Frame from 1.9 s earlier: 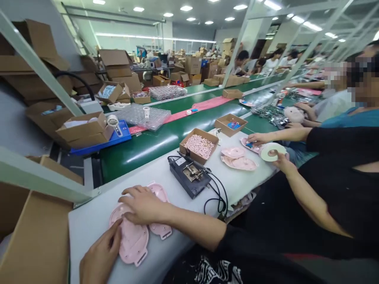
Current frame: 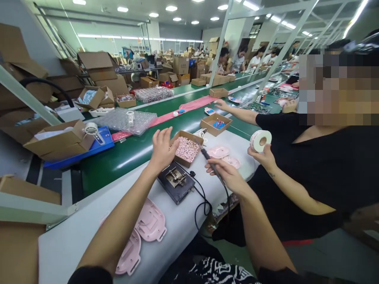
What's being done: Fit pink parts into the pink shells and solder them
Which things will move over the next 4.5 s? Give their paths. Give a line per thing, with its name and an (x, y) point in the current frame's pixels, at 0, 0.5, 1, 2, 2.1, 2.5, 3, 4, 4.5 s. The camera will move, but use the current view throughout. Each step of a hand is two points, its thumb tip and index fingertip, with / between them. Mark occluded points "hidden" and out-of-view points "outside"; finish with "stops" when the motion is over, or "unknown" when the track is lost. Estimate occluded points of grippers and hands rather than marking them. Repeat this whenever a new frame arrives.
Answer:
pink plastic shell: (150, 220) (150, 220) (150, 220) (150, 220) (150, 220) (149, 219) (149, 220) (144, 221) (140, 221)
black soldering iron: (210, 162) (140, 211) outside (148, 250) (158, 236) (161, 211) (158, 210) (158, 214) (158, 218)
left hand: (177, 143)/(171, 131) (127, 263)/(129, 252) outside (154, 279)/(158, 274) (152, 263)/(155, 262) (147, 240)/(148, 227) (150, 239)/(151, 229) stops
right hand: (215, 165)/(208, 163) (152, 215)/(151, 213) (111, 263)/(101, 267) (134, 247)/(118, 240) (140, 235)/(130, 227) (146, 215)/(148, 209) (146, 213)/(149, 210) (150, 216)/(148, 215) (151, 220)/(145, 218)

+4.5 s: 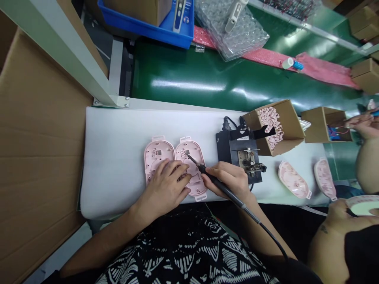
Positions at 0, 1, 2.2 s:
black soldering iron: (217, 183) (205, 180) (185, 189)
left hand: (189, 187)/(192, 177) (174, 189)/(176, 176) (170, 201)/(170, 181)
right hand: (206, 176)/(206, 173) (192, 176)/(196, 174) (173, 181)/(174, 183)

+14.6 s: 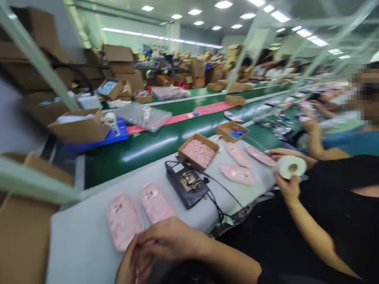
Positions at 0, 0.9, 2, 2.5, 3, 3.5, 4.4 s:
pink plastic shell: (125, 222) (125, 222) (125, 222) (125, 222) (125, 222) (125, 222) (130, 229)
pink plastic shell: (158, 204) (158, 204) (162, 213) (162, 212) (162, 210) (158, 215) (158, 207)
small pink part: hidden (142, 242) (144, 202) hidden hidden hidden hidden
right hand: (145, 251)/(137, 247) (146, 240)/(142, 240) (154, 198)/(145, 200) (152, 193)/(141, 195) (154, 191)/(145, 189) (148, 193)/(138, 189) (113, 233)/(109, 238)

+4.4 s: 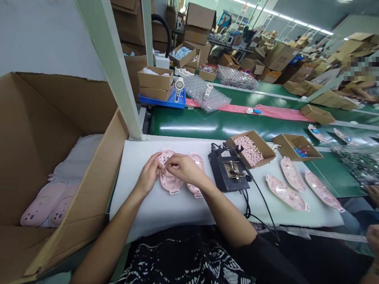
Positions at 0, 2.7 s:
right hand: (168, 167)/(165, 168) (176, 160)/(174, 150)

